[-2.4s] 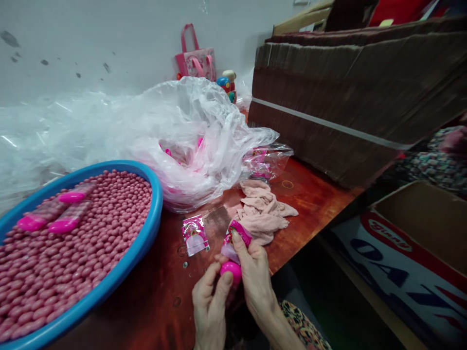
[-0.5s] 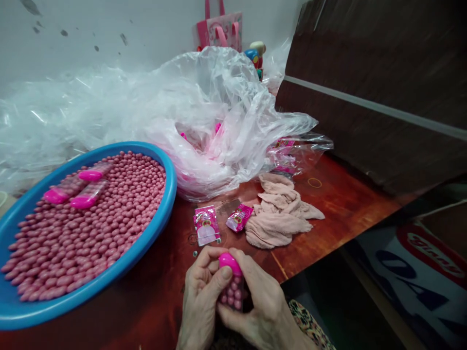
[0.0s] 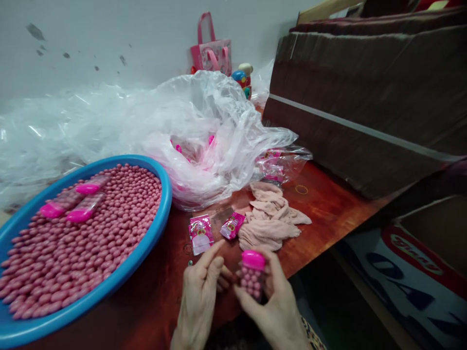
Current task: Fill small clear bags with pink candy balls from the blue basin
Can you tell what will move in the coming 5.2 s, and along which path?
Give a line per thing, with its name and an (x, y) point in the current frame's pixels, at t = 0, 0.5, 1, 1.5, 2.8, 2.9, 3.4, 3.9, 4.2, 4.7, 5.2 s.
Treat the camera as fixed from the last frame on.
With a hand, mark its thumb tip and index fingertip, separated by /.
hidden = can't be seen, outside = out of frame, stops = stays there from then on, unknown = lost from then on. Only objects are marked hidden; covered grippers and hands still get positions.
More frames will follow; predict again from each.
clear candy box with pink cap: (252, 274) (248, 282) (238, 338) (232, 320) (257, 266) (255, 268) (246, 285) (256, 281) (263, 268) (237, 262) (252, 267)
pink printed plastic sleeve: (232, 226) (232, 226) (232, 226) (234, 226) (234, 240) (231, 241) (224, 238) (223, 233) (220, 243) (222, 245) (226, 263)
left hand: (219, 253)/(222, 243) (241, 238)/(250, 235) (260, 255)/(277, 268) (227, 226)/(231, 225) (233, 242)/(229, 242) (232, 242)/(226, 245) (231, 238)/(221, 246) (210, 232)/(219, 235) (215, 234)/(216, 231) (217, 239)/(216, 234) (222, 245)/(215, 239)
right hand: (237, 281)/(248, 250) (233, 296)/(237, 273) (218, 347)/(221, 347) (217, 338)/(218, 299) (235, 252)/(241, 261) (233, 254)/(239, 262) (241, 265)/(234, 256) (236, 266)/(235, 271) (242, 255)/(242, 261) (234, 253)/(227, 250) (234, 257)/(231, 262)

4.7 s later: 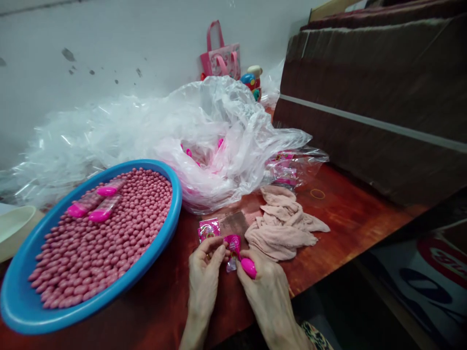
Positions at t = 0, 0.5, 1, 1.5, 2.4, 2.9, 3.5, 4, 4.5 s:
clear candy box with pink cap: (247, 268) (263, 276) (271, 273) (272, 277) (275, 287) (292, 278) (259, 293) (255, 283) (254, 284)
pink printed plastic sleeve: (232, 250) (235, 269) (240, 268) (230, 258) (238, 267) (230, 255) (228, 260) (231, 262) (242, 270)
left hand: (227, 244)/(225, 239) (231, 251)/(225, 244) (234, 252)/(228, 259) (222, 242)/(221, 251) (235, 249)/(241, 261) (224, 244)/(224, 250) (222, 244)/(225, 246) (222, 244)/(225, 243) (233, 253)/(242, 252)
right hand: (244, 259)/(237, 256) (243, 264)/(240, 269) (245, 264)/(246, 266) (245, 269)/(245, 259) (256, 268)/(252, 268) (261, 259)/(260, 254) (234, 277)/(239, 296) (230, 288)/(242, 249) (227, 295)/(235, 260)

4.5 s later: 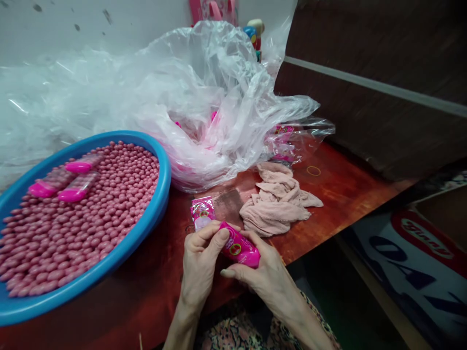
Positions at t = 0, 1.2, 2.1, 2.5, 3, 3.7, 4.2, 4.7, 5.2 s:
clear candy box with pink cap: (249, 258) (250, 255) (239, 249) (236, 246) (243, 249) (241, 245) (248, 236) (250, 241) (247, 243)
pink printed plastic sleeve: (237, 245) (230, 233) (225, 226) (223, 223) (232, 225) (231, 220) (239, 212) (242, 217) (237, 219)
left hand: (229, 229)/(237, 228) (250, 245)/(245, 242) (233, 235)/(246, 239) (233, 235)/(244, 230) (248, 239)/(260, 236) (241, 234)/(249, 238) (240, 231)/(256, 233) (246, 239)/(257, 235) (247, 238)/(255, 237)
right hand: (221, 269)/(229, 236) (233, 269)/(253, 217) (234, 258)/(227, 248) (234, 252)/(224, 229) (237, 254)/(231, 253) (233, 252)/(228, 256) (245, 240)/(243, 256) (243, 246)/(241, 258) (239, 252)/(238, 266)

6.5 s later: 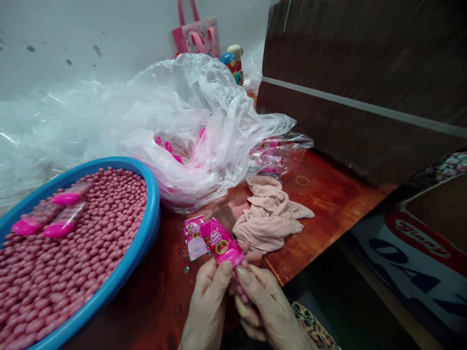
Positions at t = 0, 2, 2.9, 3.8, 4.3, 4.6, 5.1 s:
clear candy box with pink cap: (235, 266) (252, 279) (253, 280) (239, 261) (245, 282) (276, 299) (249, 283)
pink printed plastic sleeve: (222, 243) (254, 246) (270, 250) (244, 241) (251, 256) (270, 260) (233, 255)
left hand: (230, 258)/(241, 250) (255, 276)/(269, 281) (259, 288)/(258, 276) (245, 269)/(249, 277) (259, 290)/(260, 280) (235, 272)/(235, 266) (239, 255)/(249, 255)
right hand: (239, 267)/(238, 294) (253, 252)/(249, 264) (242, 253)/(232, 262) (243, 257)/(230, 267) (241, 267)/(228, 266) (263, 270)/(253, 290) (249, 287)/(247, 315)

